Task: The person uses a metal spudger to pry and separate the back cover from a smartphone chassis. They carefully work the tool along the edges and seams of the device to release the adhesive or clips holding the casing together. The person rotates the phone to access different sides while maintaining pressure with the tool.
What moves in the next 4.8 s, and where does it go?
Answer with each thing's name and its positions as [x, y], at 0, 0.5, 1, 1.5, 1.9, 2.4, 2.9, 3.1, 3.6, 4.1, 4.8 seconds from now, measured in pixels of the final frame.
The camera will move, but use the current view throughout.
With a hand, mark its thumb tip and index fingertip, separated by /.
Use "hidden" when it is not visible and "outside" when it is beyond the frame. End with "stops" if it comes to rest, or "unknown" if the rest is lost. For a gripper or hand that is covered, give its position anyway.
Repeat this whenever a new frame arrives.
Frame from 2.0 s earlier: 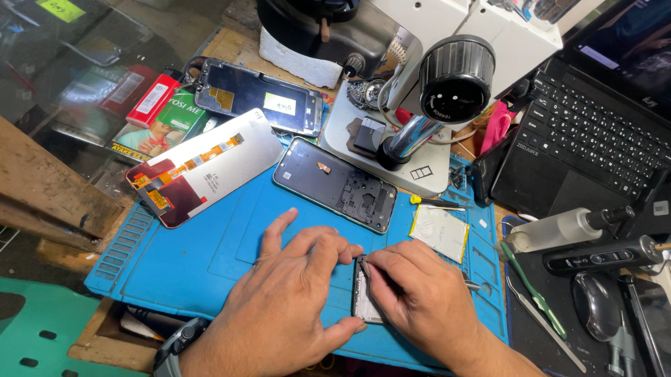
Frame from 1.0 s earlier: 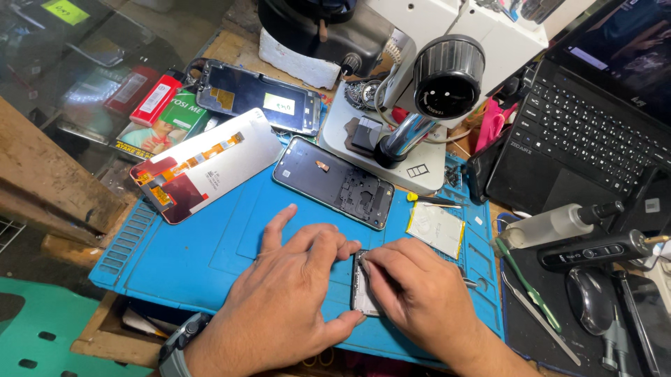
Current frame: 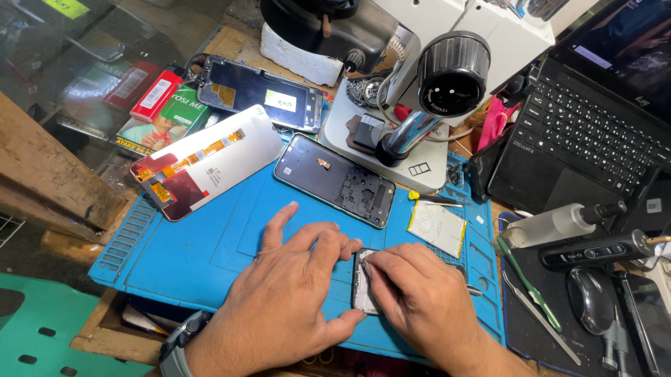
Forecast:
black and silver phone chassis: [366, 290] [366, 289] [365, 289] [365, 290] [365, 289] [382, 268] [378, 263] [377, 263] [375, 263] [371, 265] [364, 293]
right hand: [370, 275]/[372, 261] [370, 276]/[370, 260] [370, 280]/[370, 260] [369, 282]/[371, 261] [370, 289]/[369, 267] [373, 308]/[370, 286] [374, 287]/[380, 271] [368, 288]/[377, 276] [369, 286]/[377, 275] [369, 286]/[373, 278] [367, 271]/[372, 258]

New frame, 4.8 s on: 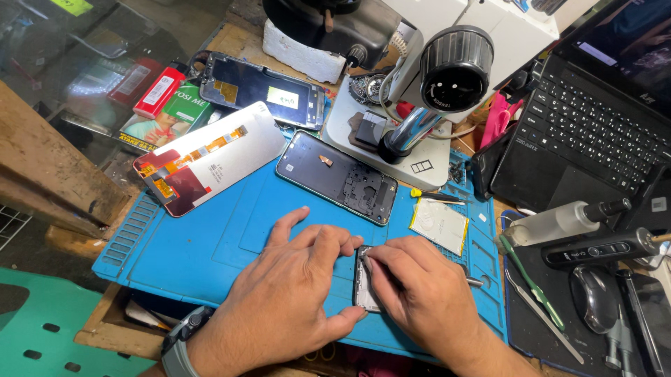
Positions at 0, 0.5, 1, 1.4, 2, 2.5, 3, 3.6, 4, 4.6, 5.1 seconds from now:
black and silver phone chassis: [367, 289] [368, 288] [367, 287] [385, 261] [394, 266] [371, 287] [367, 288] [366, 287] [366, 285] [391, 262] [390, 265]
metal spudger: [473, 282] [476, 282] [476, 280] [478, 292] [477, 296] [475, 274] [472, 278] [475, 282] [476, 282] [476, 289] [465, 276]
right hand: [370, 268]/[375, 255] [371, 268]/[375, 255] [372, 278]/[373, 257] [371, 300]/[368, 275] [376, 319]/[365, 296] [380, 274]/[378, 255] [368, 269]/[372, 256] [368, 274]/[372, 256] [370, 281]/[371, 260] [370, 306]/[368, 284] [373, 321]/[365, 299]

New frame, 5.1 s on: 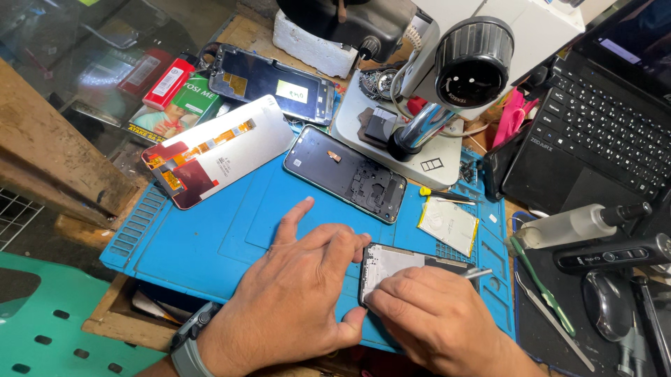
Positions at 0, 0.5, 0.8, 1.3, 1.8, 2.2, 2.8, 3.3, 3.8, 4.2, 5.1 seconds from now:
black and silver phone chassis: [398, 262] [395, 262] [396, 262] [394, 261] [392, 260] [393, 261] [409, 289] [398, 317] [399, 311] [391, 309] [391, 306]
metal spudger: [475, 274] [478, 276] [474, 272] [475, 273] [473, 271] [472, 270] [510, 262] [517, 301] [501, 263] [480, 277] [482, 275]
left hand: [357, 310]/[363, 241] [359, 309]/[363, 242] [359, 310]/[364, 243] [359, 310]/[365, 243] [359, 310]/[364, 243] [359, 310]/[362, 243] [361, 309]/[365, 238] [373, 370]/[354, 270] [372, 335]/[373, 294] [373, 359]/[361, 285] [364, 339]/[357, 280]
right hand: [379, 318]/[372, 295] [380, 316]/[374, 294] [381, 316]/[374, 296] [381, 314]/[374, 292] [380, 314]/[376, 292] [381, 316]/[372, 296] [398, 319]/[409, 268] [370, 270]/[415, 247] [397, 237]/[408, 230] [377, 233]/[386, 228] [377, 235]/[385, 231]

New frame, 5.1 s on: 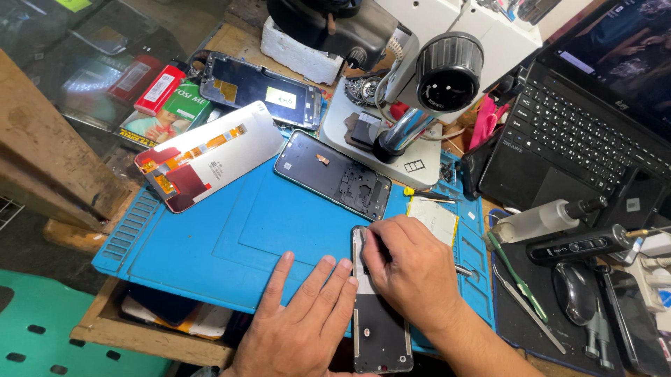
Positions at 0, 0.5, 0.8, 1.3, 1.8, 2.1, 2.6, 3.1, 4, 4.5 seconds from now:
metal spudger: [462, 270] [458, 259] [463, 269] [461, 267] [460, 264] [459, 263] [457, 242] [458, 254] [455, 257] [454, 248]
left hand: [354, 337]/[346, 281] [344, 326]/[345, 281] [343, 322]/[344, 281] [341, 322]/[344, 281] [341, 323]/[344, 282] [340, 324]/[344, 281] [341, 322]/[343, 281] [352, 354]/[342, 280] [363, 373]/[336, 260] [358, 350]/[333, 266]

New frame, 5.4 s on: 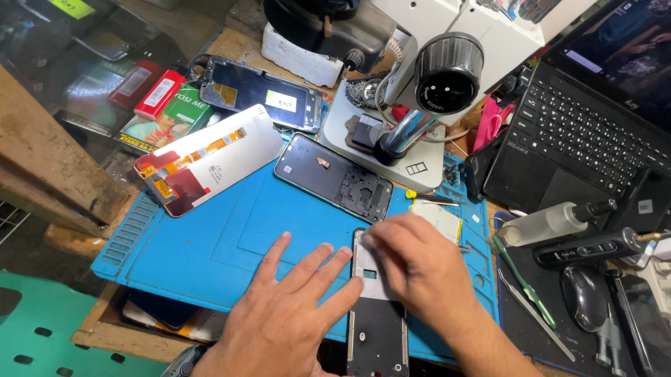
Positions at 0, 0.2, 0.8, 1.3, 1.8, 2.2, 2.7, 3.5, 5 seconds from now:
black and silver phone chassis: [377, 305] [380, 303] [378, 303] [377, 303] [374, 310] [373, 289] [378, 301] stops
metal spudger: [463, 249] [464, 250] [465, 251] [467, 254] [470, 274] [475, 319] [465, 250] [462, 257] [468, 259]
left hand: [356, 365]/[353, 278] [350, 358]/[353, 281] [342, 359]/[353, 280] [341, 352]/[348, 273] outside/[340, 252] outside/[353, 265] outside/[349, 264] outside/[346, 265] outside/[347, 264]
right hand: [375, 246]/[372, 232] [381, 240]/[379, 225] [367, 239]/[370, 230] [366, 249]/[368, 238] [365, 277]/[367, 260] [369, 326]/[365, 304] [367, 239]/[369, 228] [364, 245]/[365, 232] [370, 242]/[373, 234]

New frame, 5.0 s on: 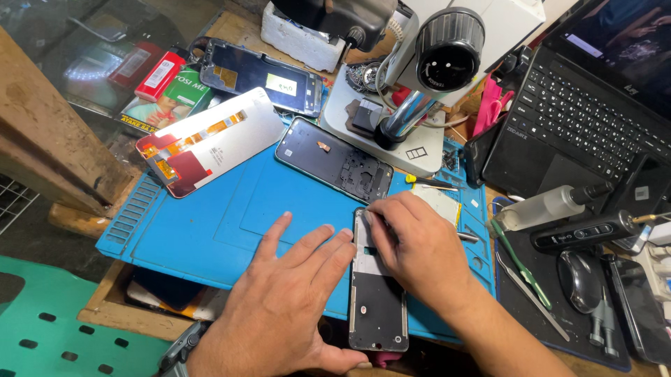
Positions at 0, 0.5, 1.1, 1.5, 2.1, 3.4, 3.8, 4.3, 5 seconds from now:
metal spudger: [468, 237] [461, 237] [462, 237] [462, 238] [464, 230] [461, 226] [458, 221] [459, 222] [467, 225]

